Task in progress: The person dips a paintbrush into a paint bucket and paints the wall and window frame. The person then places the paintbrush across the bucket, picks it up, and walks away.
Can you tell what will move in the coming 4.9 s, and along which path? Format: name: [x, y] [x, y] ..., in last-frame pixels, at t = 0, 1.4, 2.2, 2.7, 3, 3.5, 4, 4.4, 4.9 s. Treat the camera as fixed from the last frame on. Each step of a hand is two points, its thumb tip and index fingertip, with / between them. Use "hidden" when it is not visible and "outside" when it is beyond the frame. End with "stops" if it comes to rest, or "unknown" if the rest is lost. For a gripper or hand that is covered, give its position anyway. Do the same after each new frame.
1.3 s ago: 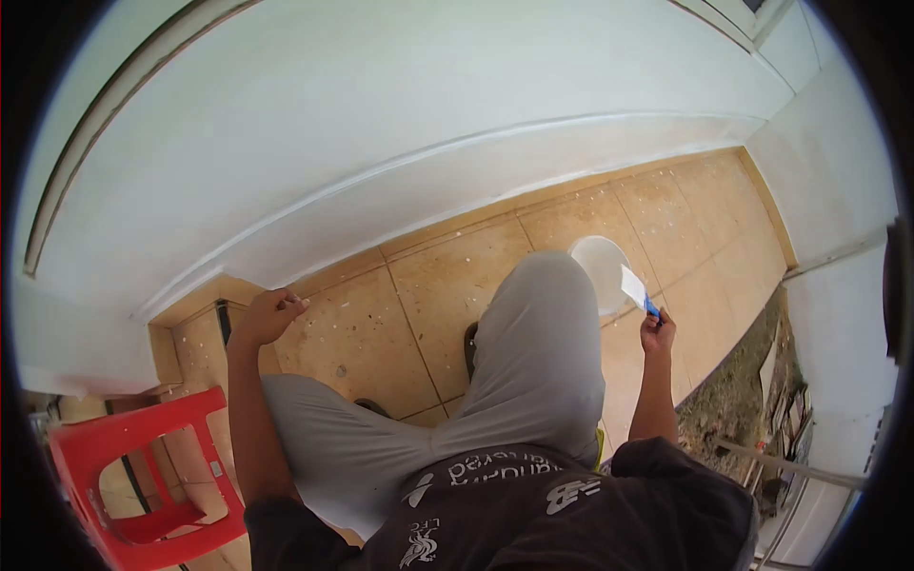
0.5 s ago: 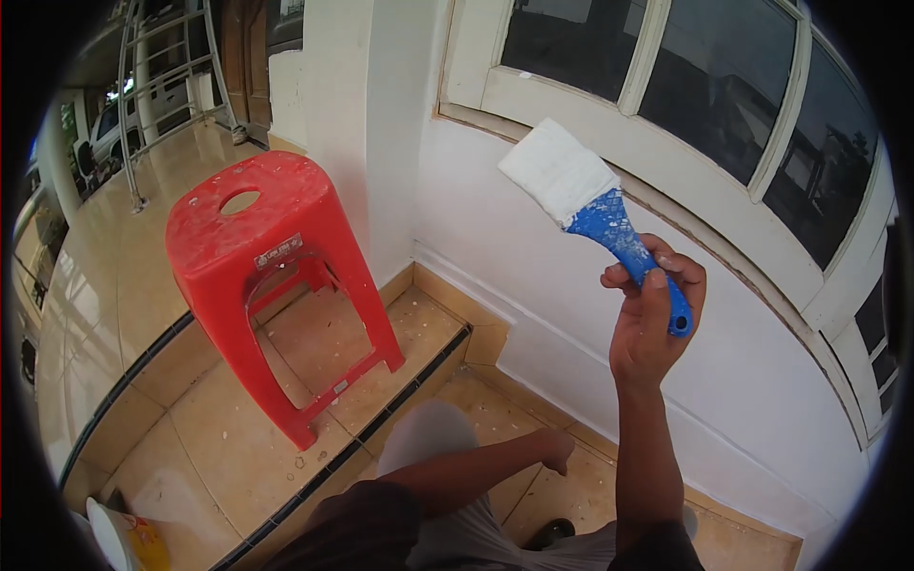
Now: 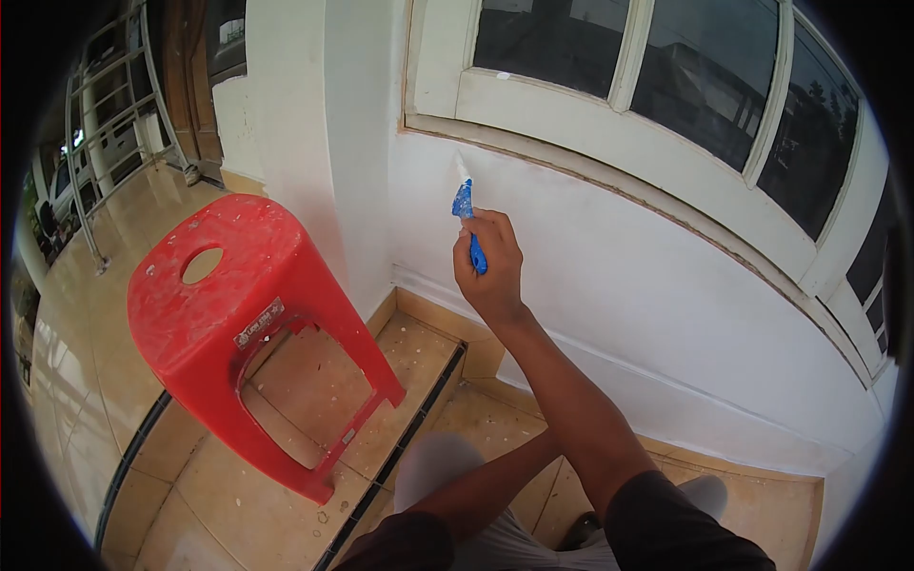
paintbrush with blue handle: [464, 203] [614, 240] [484, 195] [585, 239] [472, 200] [633, 262] [449, 184] [490, 188] [729, 320]
left hand: [590, 422]/[598, 416] [575, 476]/[574, 457] [590, 443]/[597, 436] [591, 458]/[598, 447] [588, 440]/[597, 438] [587, 464]/[591, 452] [589, 439]/[599, 437] [593, 437]/[597, 432] [574, 473]/[565, 457]
right hand: [467, 235]/[467, 222] [606, 271]/[610, 259] [485, 234]/[488, 225] [562, 274]/[570, 259] [460, 239]/[462, 229] [613, 288]/[620, 274] [431, 221]/[433, 213] [483, 224]/[485, 214] [738, 354]/[739, 344]

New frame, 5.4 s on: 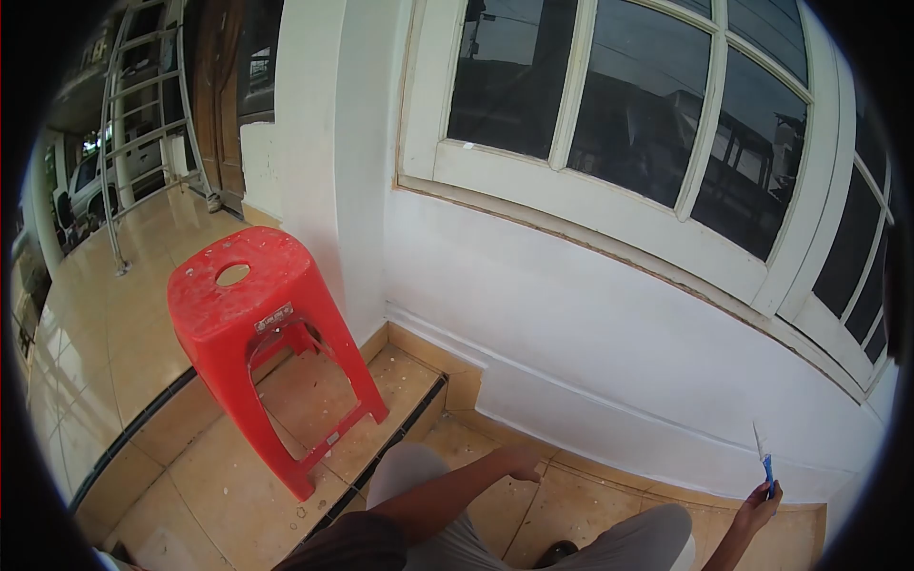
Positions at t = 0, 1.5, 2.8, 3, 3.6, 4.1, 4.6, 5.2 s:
paintbrush with blue handle: [765, 461] [698, 561] outside outside [724, 544] [651, 189] [383, 50] [361, 78]
left hand: [540, 483]/[524, 472] [487, 443]/[473, 446] [491, 445]/[477, 448] [493, 445]/[479, 448] [480, 421]/[471, 420] [221, 486]/[221, 484] [206, 429]/[208, 428] [211, 442]/[218, 439]
right hand: [780, 481]/[775, 482] [716, 557]/[711, 562] [726, 564]/[721, 570] outside [728, 555]/[725, 551] [706, 209]/[701, 214] [406, 26]/[407, 29] [364, 64]/[370, 68]

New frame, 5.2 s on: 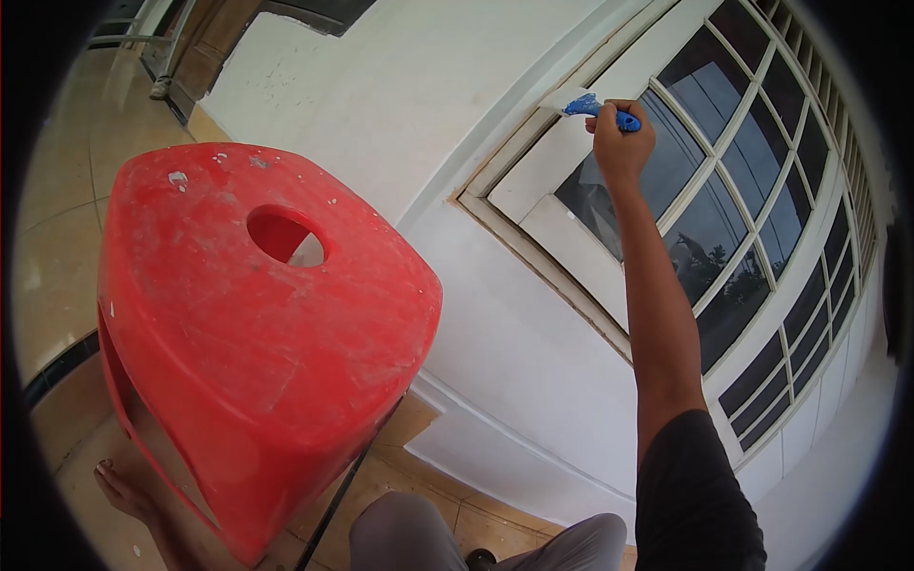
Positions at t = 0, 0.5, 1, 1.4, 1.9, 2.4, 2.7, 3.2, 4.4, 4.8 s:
paintbrush with blue handle: [584, 106] [466, 210] [532, 112] [470, 186] [460, 191] [499, 140] [484, 155] [478, 180] [446, 267] [502, 143]
right hand: [608, 103]/[602, 108] [484, 199]/[491, 204] [532, 111]/[542, 116] [486, 172]/[496, 180] [442, 215]/[451, 216] [517, 126]/[524, 137] [469, 171]/[479, 174] [492, 169]/[501, 179] [431, 262]/[439, 264] [521, 124]/[526, 133]

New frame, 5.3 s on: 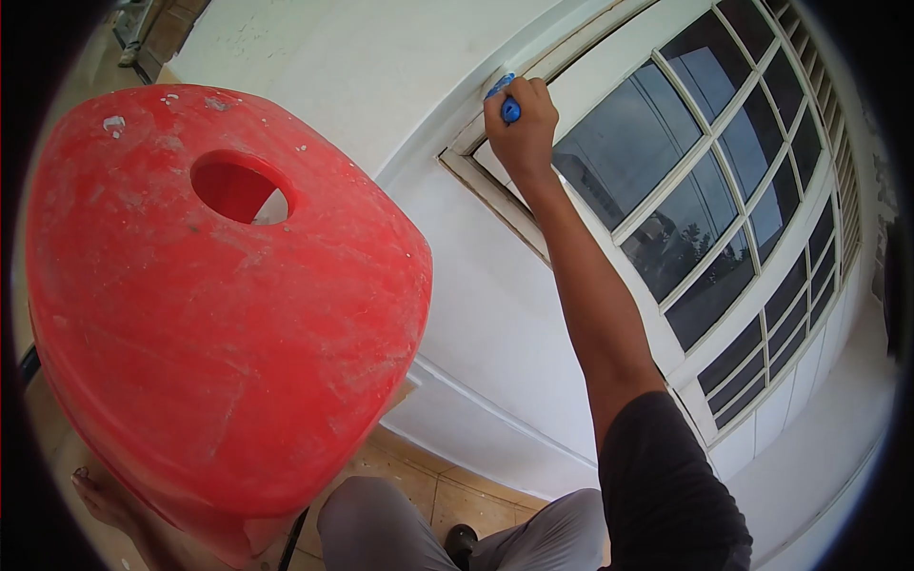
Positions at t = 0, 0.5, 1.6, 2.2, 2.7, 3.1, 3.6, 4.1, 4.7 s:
paintbrush with blue handle: [501, 87] [565, 38] [500, 394] [624, 456] [643, 518] [645, 527] [632, 514] [642, 529] [749, 521]
white and yellow paint bucket: hidden hidden hidden hidden [560, 555] [560, 555] [560, 555] [559, 555] [604, 532]
left hand: [75, 477]/[78, 466] [76, 477]/[79, 467] [79, 468]/[83, 456] [103, 493]/[103, 486] [541, 492]/[527, 489] [607, 481]/[597, 480] outside [562, 562]/[559, 570] [616, 515]/[608, 525]
right hand: [498, 96]/[510, 102] [586, 23]/[591, 33] [536, 387]/[533, 390] [647, 459]/[642, 460] [656, 530]/[652, 530] [653, 540]/[649, 541] [648, 526]/[642, 527] [651, 539]/[649, 539] [759, 532]/[758, 531]

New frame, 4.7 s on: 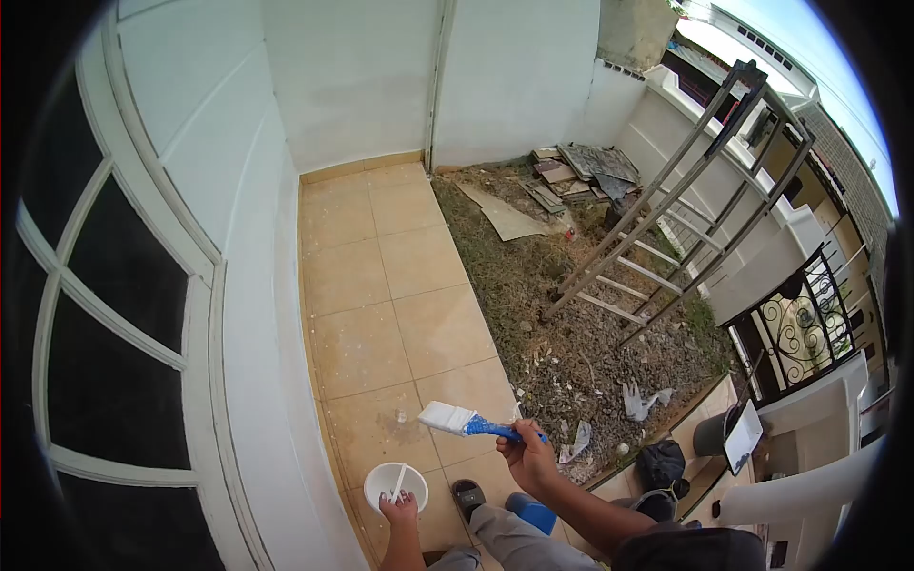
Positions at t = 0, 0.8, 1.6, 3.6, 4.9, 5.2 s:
paintbrush with blue handle: [478, 425] [626, 216] [541, 104] [438, 39] [472, 54] [466, 74]
white and yellow paint bucket: [396, 490] hidden hidden hidden [385, 141] [401, 148]
left hand: [378, 494]/[389, 492] [331, 305]/[342, 323] [367, 112]/[368, 133] [314, 135]/[319, 149] [376, 108]/[381, 116] [394, 116]/[397, 126]
right hand: [520, 423]/[517, 429] [666, 234]/[660, 240] [575, 118]/[570, 119] [465, 44]/[461, 47] [493, 62]/[489, 63] [485, 81]/[481, 83]

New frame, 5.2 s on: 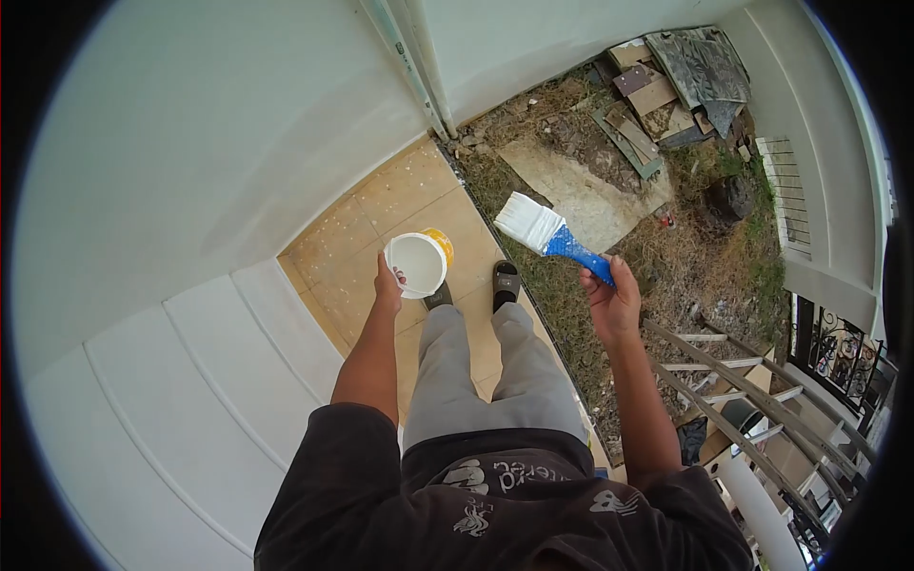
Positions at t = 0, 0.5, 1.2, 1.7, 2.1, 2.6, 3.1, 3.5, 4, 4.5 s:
paintbrush with blue handle: [558, 240] [472, 221] [418, 236] [395, 246] [403, 246] [405, 249] [405, 249] [405, 249] [405, 249] hidden
white and yellow paint bucket: [418, 263] [406, 237] [395, 256] stops
left hand: [378, 252]/[395, 264] [385, 224]/[397, 240] [372, 259]/[368, 261] [417, 345]/[404, 340] [423, 345]/[412, 340] [419, 342]/[408, 336] [366, 324]/[361, 326] [350, 319]/[347, 312] [538, 376]/[528, 362] [606, 319]/[592, 310]
right hand: [617, 260]/[603, 260] [504, 244]/[501, 243] [440, 255]/[443, 250] [410, 265]/[413, 260] [415, 263]/[418, 258] [450, 273]/[456, 269] [598, 444]/[600, 449] [580, 478]/[581, 477] [644, 496]/[640, 498] [555, 512]/[551, 514]

